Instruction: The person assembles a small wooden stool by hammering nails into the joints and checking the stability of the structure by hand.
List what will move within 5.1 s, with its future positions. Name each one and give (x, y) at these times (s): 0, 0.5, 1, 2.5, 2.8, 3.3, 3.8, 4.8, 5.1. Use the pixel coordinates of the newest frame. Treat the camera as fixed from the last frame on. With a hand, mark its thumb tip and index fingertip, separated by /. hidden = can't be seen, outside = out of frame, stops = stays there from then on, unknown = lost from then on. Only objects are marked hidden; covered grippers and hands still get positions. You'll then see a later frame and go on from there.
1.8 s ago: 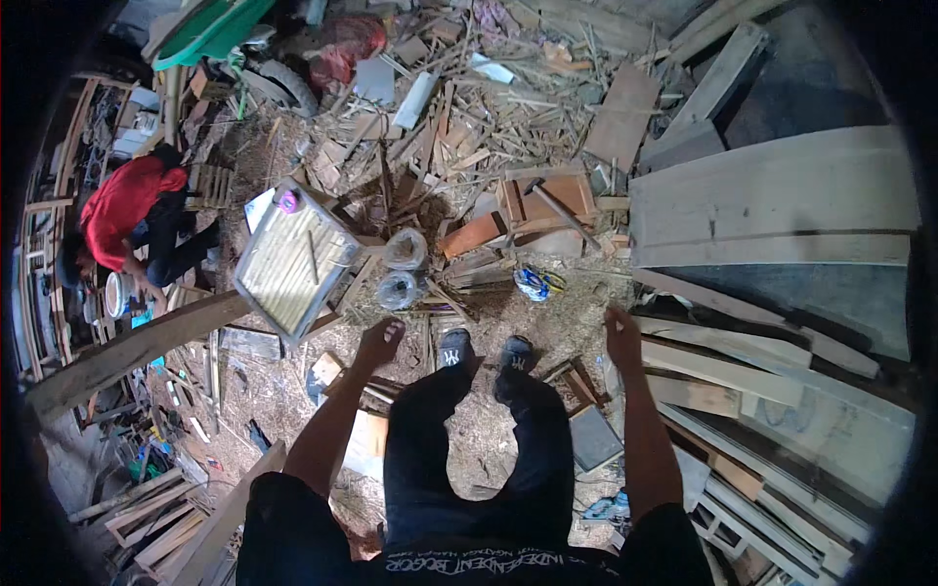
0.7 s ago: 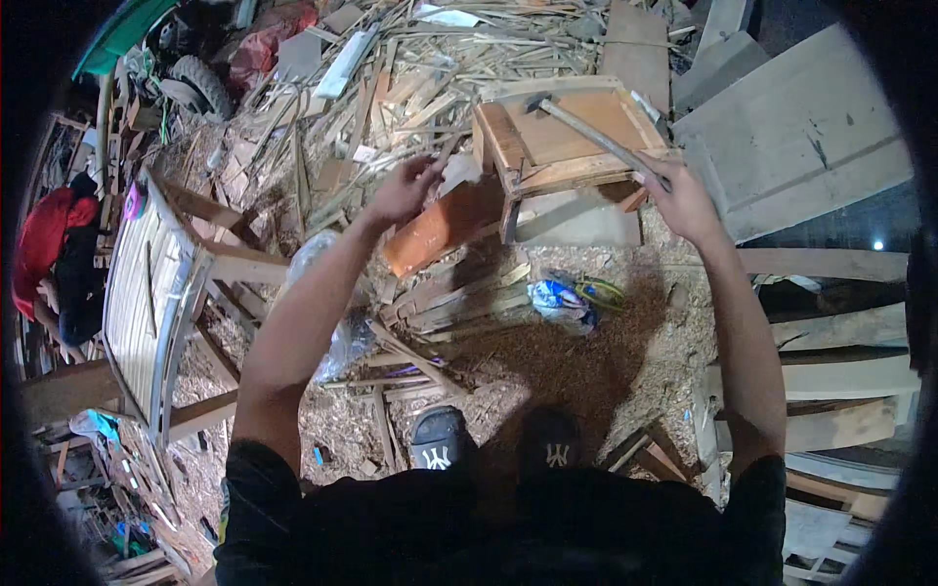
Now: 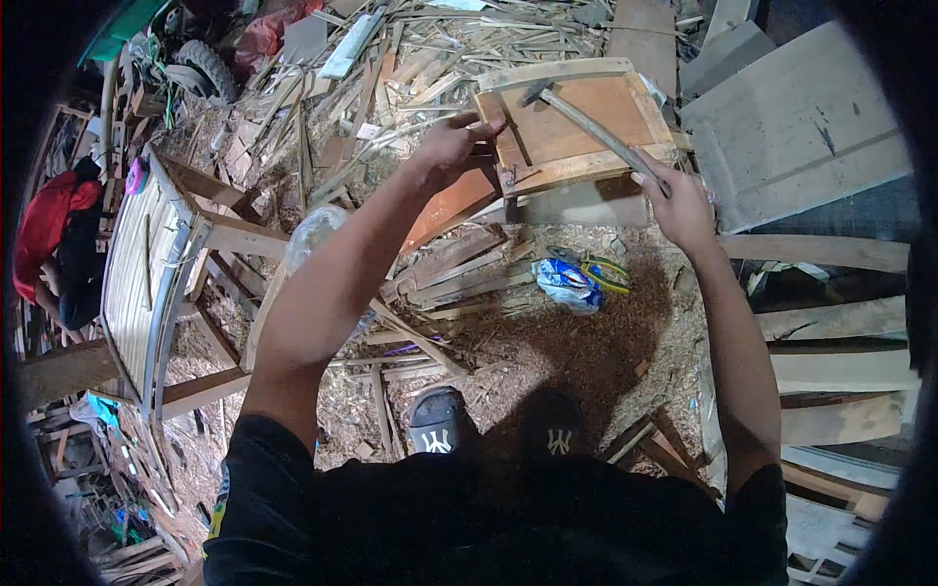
hammer with wooden handle: (595, 129) (596, 126) (596, 129) (590, 155) (575, 175) (573, 190) (606, 143) (690, 113) (584, 155)
left hand: (498, 117)/(499, 120) (495, 110)/(500, 109) (497, 111)/(499, 109) (502, 130)/(471, 98) (502, 132)/(467, 93) (507, 132)/(472, 98) (508, 134)/(472, 98) (507, 134)/(475, 97) (519, 129)/(486, 93)
right hand: (637, 173)/(636, 145) (636, 172)/(636, 146) (637, 174)/(637, 145) (649, 219)/(649, 211) (653, 258)/(641, 278) (649, 277)/(649, 309) (671, 269)/(662, 299) (728, 254)/(695, 282) (678, 261)/(679, 301)

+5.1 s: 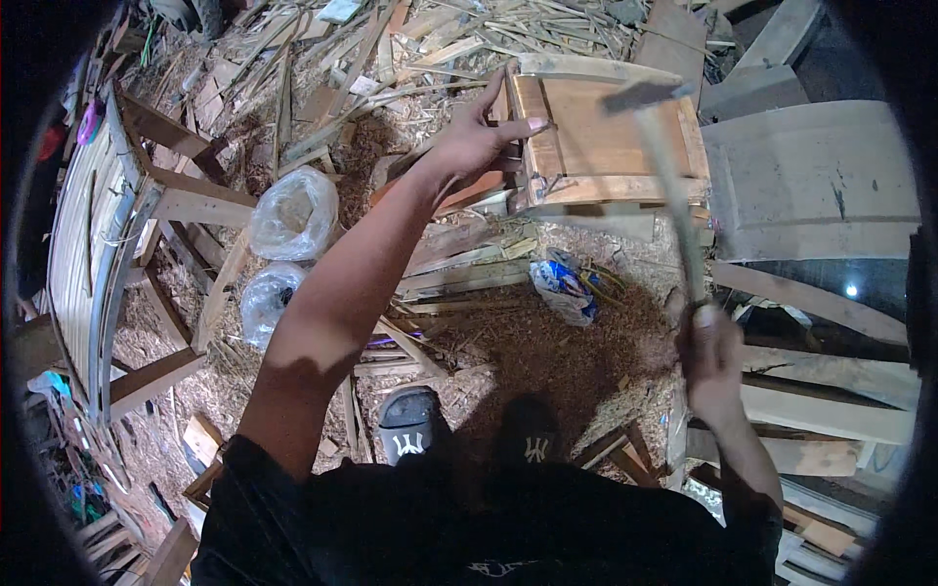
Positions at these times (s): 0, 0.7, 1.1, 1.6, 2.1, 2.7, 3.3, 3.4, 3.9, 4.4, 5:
hammer with wooden handle: (676, 198) (674, 230) (815, 183) (749, 222) (602, 245) (644, 225) (628, 234) (626, 235) (624, 250) (616, 239) (649, 210)
left hand: (545, 120)/(505, 69) (537, 121)/(499, 71) (525, 124)/(487, 71) (541, 120)/(504, 70) (534, 128)/(496, 78) (529, 115)/(498, 71) (538, 115)/(509, 72) (537, 115)/(508, 72) (528, 124)/(503, 78) (525, 127)/(495, 82) (520, 126)/(496, 82)
right hand: (702, 304)/(689, 339) (692, 323)/(677, 341) (741, 287)/(710, 301) (700, 315)/(706, 315) (657, 331)/(665, 336) (672, 314)/(663, 349) (662, 315)/(653, 352) (660, 317)/(654, 353) (658, 327)/(649, 363) (649, 327)/(642, 353) (677, 310)/(657, 344)

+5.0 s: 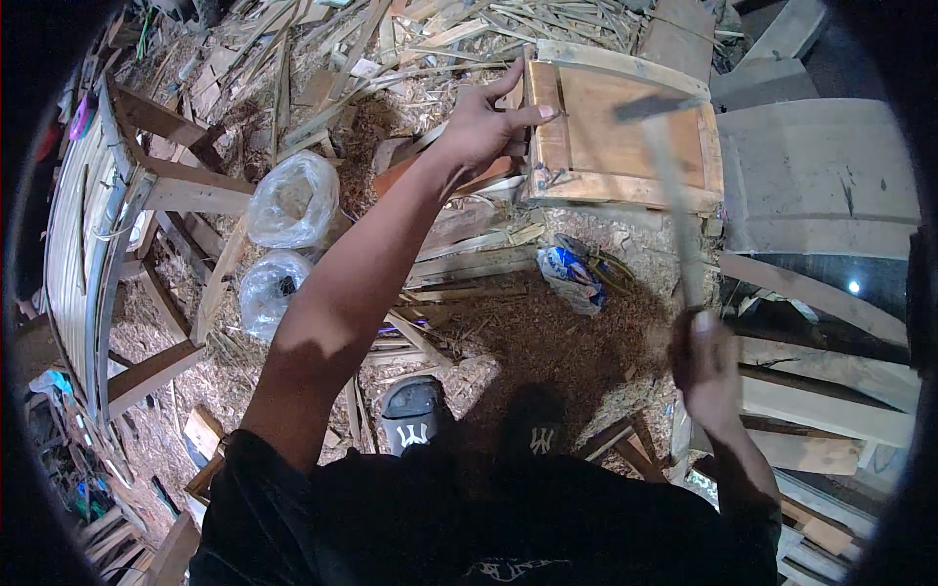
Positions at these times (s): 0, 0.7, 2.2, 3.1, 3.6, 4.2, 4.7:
hammer with wooden handle: (677, 202) (633, 243) (630, 230) (647, 224) (795, 196) (677, 211) (843, 231)
right hand: (702, 307)/(679, 340) (670, 332)/(670, 356) (675, 322)/(675, 350) (683, 326)/(680, 357) (748, 310)/(721, 332) (688, 323)/(684, 342) (726, 321)/(705, 337)

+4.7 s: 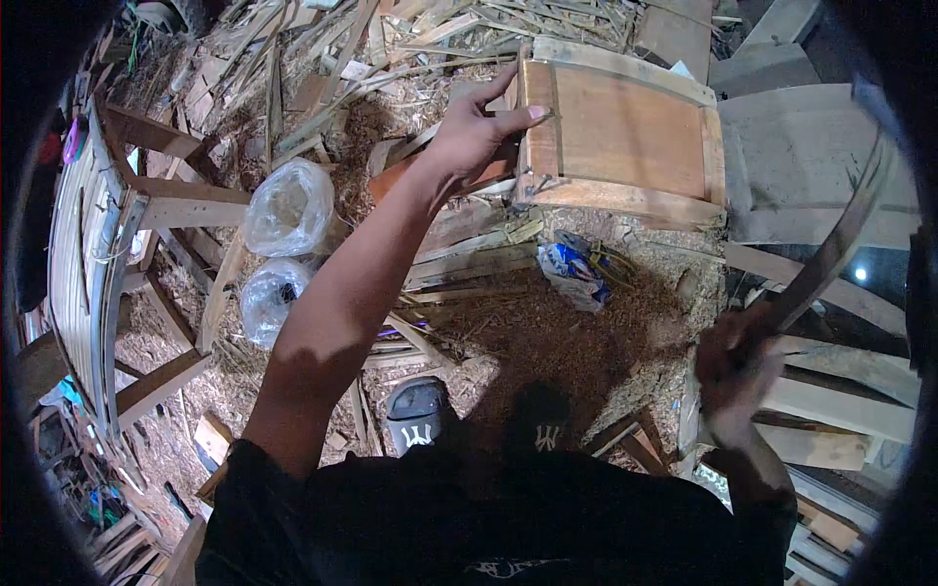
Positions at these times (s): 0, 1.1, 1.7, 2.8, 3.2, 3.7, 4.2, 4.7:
hammer with wooden handle: (847, 227) (617, 245) (706, 218) (687, 222) (658, 206) stops
small wooden stool with orange-brown panel: (623, 130) (628, 137) (624, 125) (631, 108) (632, 110) (636, 111) stops
left hand: (543, 109)/(523, 64) (546, 115)/(525, 73) (555, 97)/(537, 65) (558, 67)/(549, 41) (561, 72)/(535, 33) (577, 90)/(544, 36) stops
right hand: (728, 320)/(706, 335) (692, 333)/(676, 353) (706, 322)/(685, 349) (695, 315)/(678, 346) (685, 287)/(678, 317) (682, 292)/(674, 317) stops

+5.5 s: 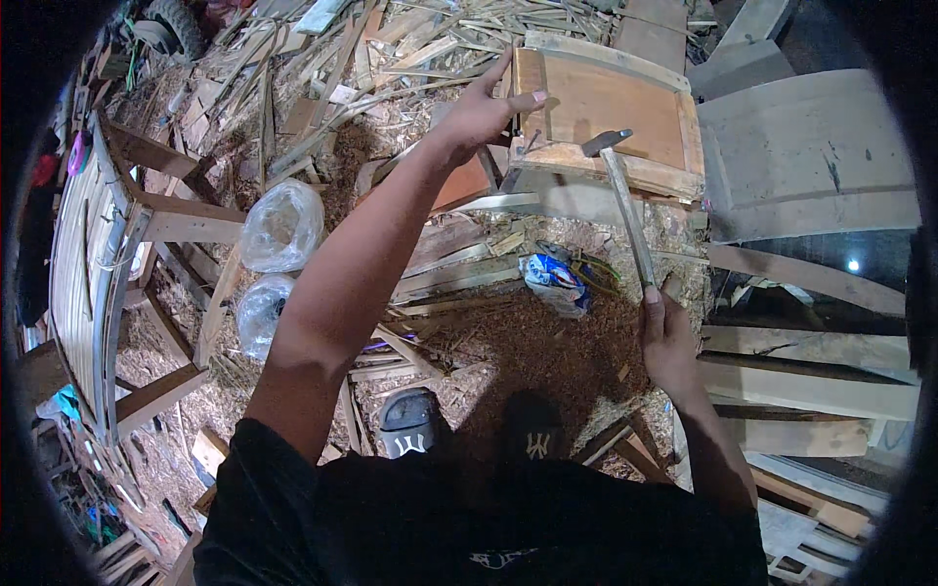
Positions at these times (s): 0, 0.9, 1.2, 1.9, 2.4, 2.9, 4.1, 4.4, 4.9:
hammer with wooden handle: (629, 208) (624, 185) (617, 200) (614, 196) (641, 172) (774, 147) (657, 202) (818, 174) (609, 204)
right hand: (651, 283)/(644, 318) (658, 281)/(653, 305) (667, 275)/(662, 310) (680, 273)/(665, 301) (678, 264)/(668, 299) (714, 261)/(692, 296) (692, 288)/(685, 304) (720, 270)/(699, 297) (667, 287)/(664, 311)

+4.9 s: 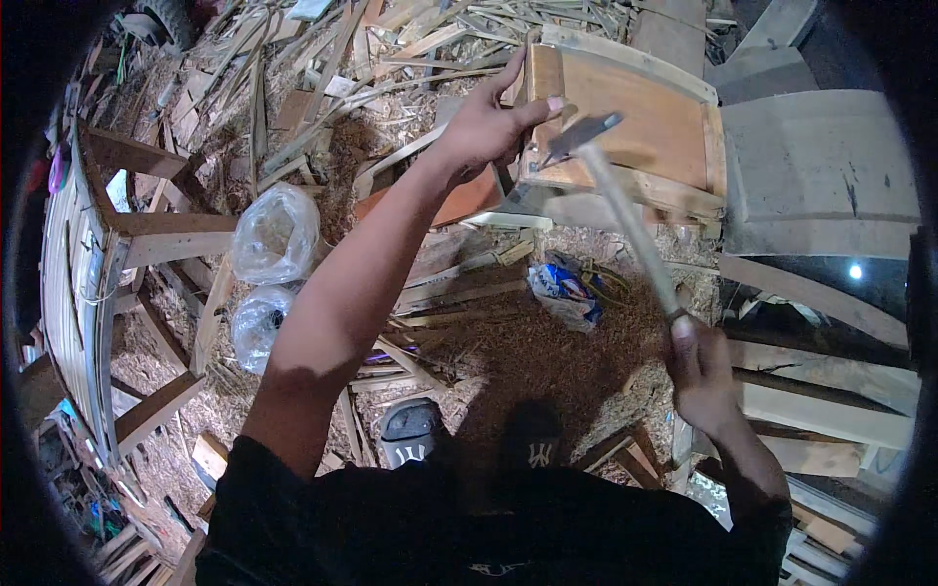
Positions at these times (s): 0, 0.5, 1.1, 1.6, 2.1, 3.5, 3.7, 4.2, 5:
hammer with wooden handle: (630, 220) (808, 187) (664, 193) (829, 189) (631, 219) (632, 213) (622, 216) (726, 191) (674, 182)
left hand: (574, 105)/(533, 51) (561, 97)/(516, 46) (566, 103)/(523, 51) (562, 101)/(521, 51) (564, 105)/(528, 59) (562, 103)/(529, 62) (559, 102)/(526, 63) (556, 102)/(520, 63) (555, 95)/(526, 66)
right hand: (686, 316)/(679, 336) (721, 326)/(708, 322) (712, 294)/(703, 317) (756, 291)/(730, 307) (678, 305)/(677, 327) (691, 307)/(683, 336) (720, 306)/(691, 323) (729, 299)/(706, 310) (684, 287)/(675, 299)

